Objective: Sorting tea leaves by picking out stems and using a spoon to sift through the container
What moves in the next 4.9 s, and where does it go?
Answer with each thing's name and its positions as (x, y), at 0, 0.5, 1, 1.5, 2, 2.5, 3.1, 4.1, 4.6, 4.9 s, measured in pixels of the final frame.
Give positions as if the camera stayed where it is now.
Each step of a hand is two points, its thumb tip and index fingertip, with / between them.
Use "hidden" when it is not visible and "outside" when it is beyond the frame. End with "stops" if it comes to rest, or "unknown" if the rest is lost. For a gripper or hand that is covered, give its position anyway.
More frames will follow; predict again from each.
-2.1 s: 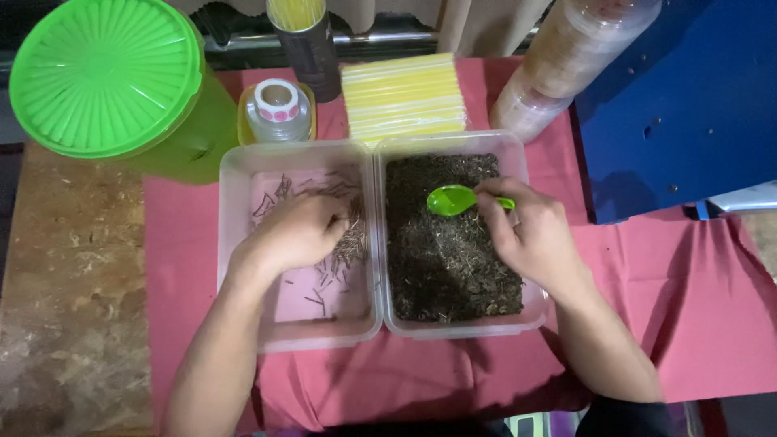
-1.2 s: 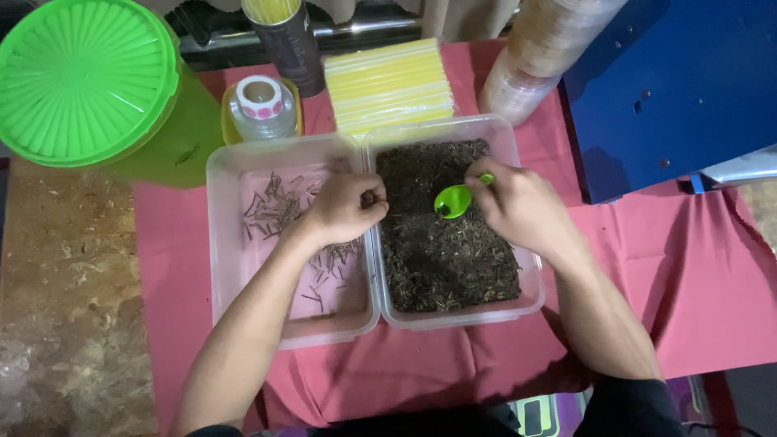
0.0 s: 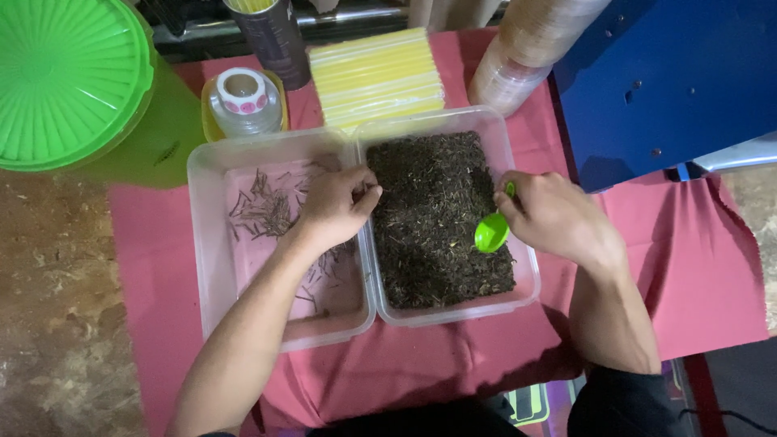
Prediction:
green plastic spoon: (494, 226) (480, 185) (471, 183) (482, 195) (482, 262) (468, 205) (431, 231) (473, 171) (472, 195) (484, 177)
right hand: (503, 199)/(506, 203) (491, 158)/(490, 169) (490, 183)/(474, 180) (482, 180)/(493, 201) (473, 244)/(484, 259) (476, 190)/(476, 204) (430, 217)/(432, 230) (477, 175)/(478, 173) (482, 205)/(479, 203) (496, 182)/(504, 183)

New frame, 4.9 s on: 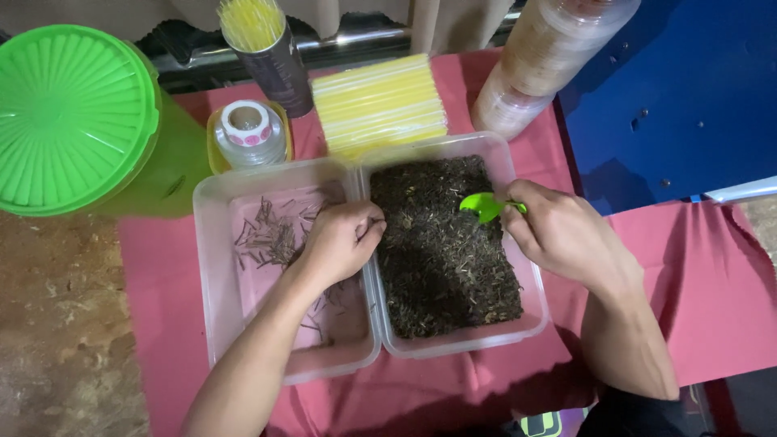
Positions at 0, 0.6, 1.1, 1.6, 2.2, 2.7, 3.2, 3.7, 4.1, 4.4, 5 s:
green plastic spoon: (488, 206) (475, 202) (470, 205) (479, 169) (468, 203) (483, 203) (489, 188) (470, 206) (483, 206) (476, 168) (465, 209)
right hand: (500, 213)/(509, 212) (491, 206)/(491, 196) (461, 205)/(457, 210) (495, 187)/(499, 192) (459, 206)/(447, 204) (487, 201)/(475, 202) (495, 192)/(499, 191) (465, 205)/(462, 212) (483, 197)/(484, 204) (482, 181)/(489, 184) (464, 209)/(458, 212)

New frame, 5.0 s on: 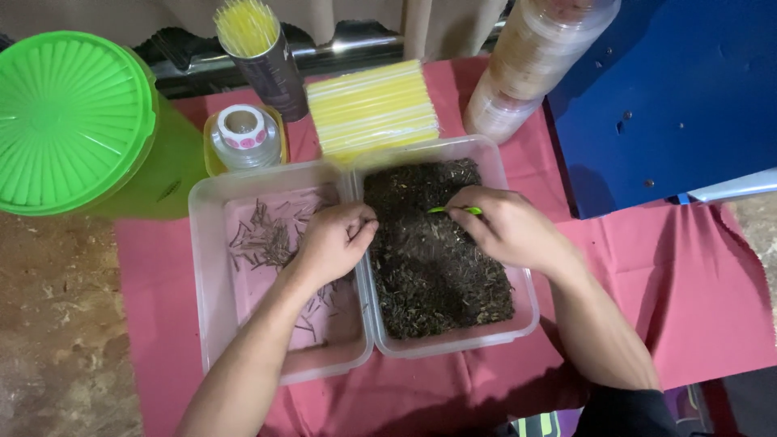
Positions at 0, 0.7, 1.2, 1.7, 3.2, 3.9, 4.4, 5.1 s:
green plastic spoon: (456, 210) (483, 237) (471, 252) (458, 236) (444, 228) (461, 217) (429, 251) (418, 249)
left hand: (375, 225)/(375, 227) (376, 225)/(375, 226) (374, 225)/(376, 224) (376, 228)/(377, 221) (403, 234)/(404, 234) (329, 269)/(322, 276) (397, 225)/(380, 230) (381, 199)/(382, 215)
right hand: (455, 210)/(450, 213) (495, 222)/(508, 227) (475, 229)/(485, 236) (470, 212)/(473, 218) (455, 223)/(458, 217) (475, 219)/(467, 207) (437, 235)/(432, 232) (425, 238)/(426, 236)

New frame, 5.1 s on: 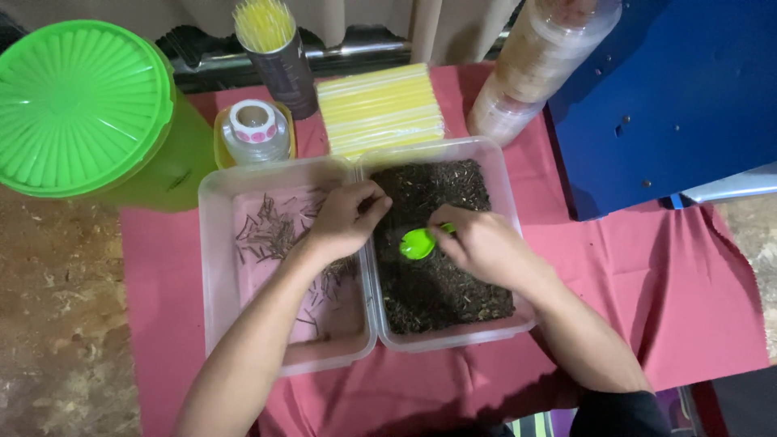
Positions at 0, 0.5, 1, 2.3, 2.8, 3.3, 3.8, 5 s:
green plastic spoon: (422, 242) (439, 189) (484, 189) (457, 213) (467, 208) (477, 204) (465, 180) (483, 201)
left hand: (386, 193)/(387, 209) (390, 201)/(389, 205) (393, 207)/(389, 208) (392, 215)/(389, 211) (391, 213)/(391, 210) (392, 213)/(391, 209) (387, 208)/(391, 202) (390, 202)/(390, 203)
right hand: (431, 230)/(431, 229) (458, 202)/(448, 198) (492, 192)/(491, 185) (463, 213)/(453, 219) (475, 230)/(486, 235) (468, 198)/(460, 201) (474, 193)/(467, 185) (488, 194)/(492, 196)

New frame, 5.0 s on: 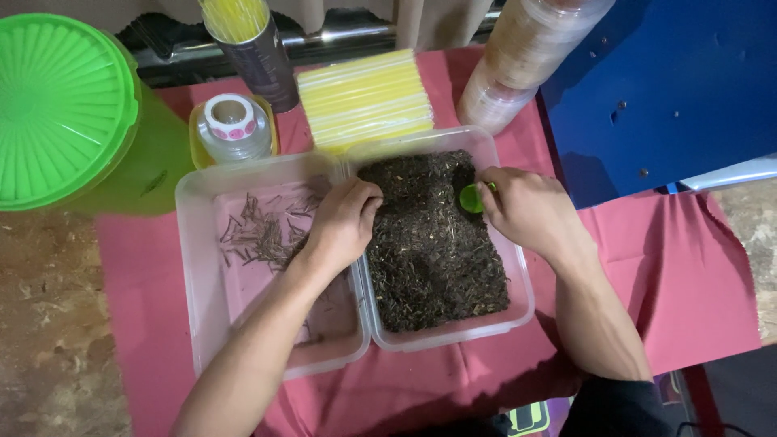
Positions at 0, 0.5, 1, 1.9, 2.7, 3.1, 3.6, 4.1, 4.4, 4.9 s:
green plastic spoon: (475, 197) (465, 212) (480, 237) (463, 214) (456, 224) (455, 181) (437, 178) (437, 189) (428, 193) (423, 197)
left hand: (379, 200)/(379, 201) (380, 208)/(383, 201) (378, 209)/(384, 204) (380, 209)/(384, 210) (381, 208)/(384, 208) (378, 209)/(383, 209) (375, 205)/(385, 205) (388, 205)/(387, 207) (399, 210)/(384, 208) (391, 209)/(384, 208)
right hand: (480, 190)/(483, 191) (476, 195)/(474, 197) (476, 218)/(483, 223) (464, 214)/(455, 216) (448, 228)/(449, 228) (472, 186)/(463, 173) (454, 183)/(446, 173) (461, 180)/(448, 179) (457, 186)/(443, 181) (444, 203)/(437, 191)

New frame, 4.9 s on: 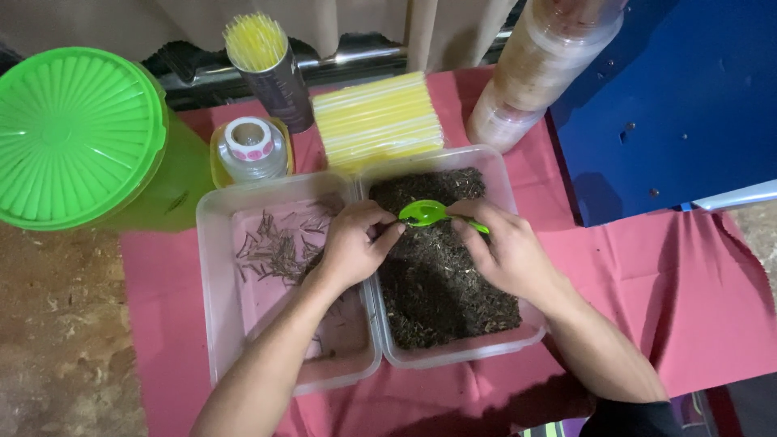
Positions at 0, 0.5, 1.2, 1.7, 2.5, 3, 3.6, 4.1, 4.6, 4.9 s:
green plastic spoon: (433, 215) (445, 203) (447, 205) (456, 200) (425, 206) (427, 206) (435, 207) (466, 190) stops
left hand: (402, 224)/(395, 224) (396, 221)/(398, 215) (401, 227)/(405, 225) (391, 208)/(385, 206) (388, 221)/(391, 222) (394, 219)/(393, 217) (392, 231)/(392, 226) (396, 227)/(395, 223) (390, 230)/(391, 216) (387, 226)/(390, 210)
right hand: (455, 220)/(447, 209) (463, 212)/(458, 204) (465, 212)/(457, 206) (474, 204)/(468, 200) (443, 208)/(434, 194) (447, 201)/(440, 194) (453, 201)/(446, 191) (485, 186)/(474, 181) (474, 193)/(467, 186) (480, 191)/(469, 185)

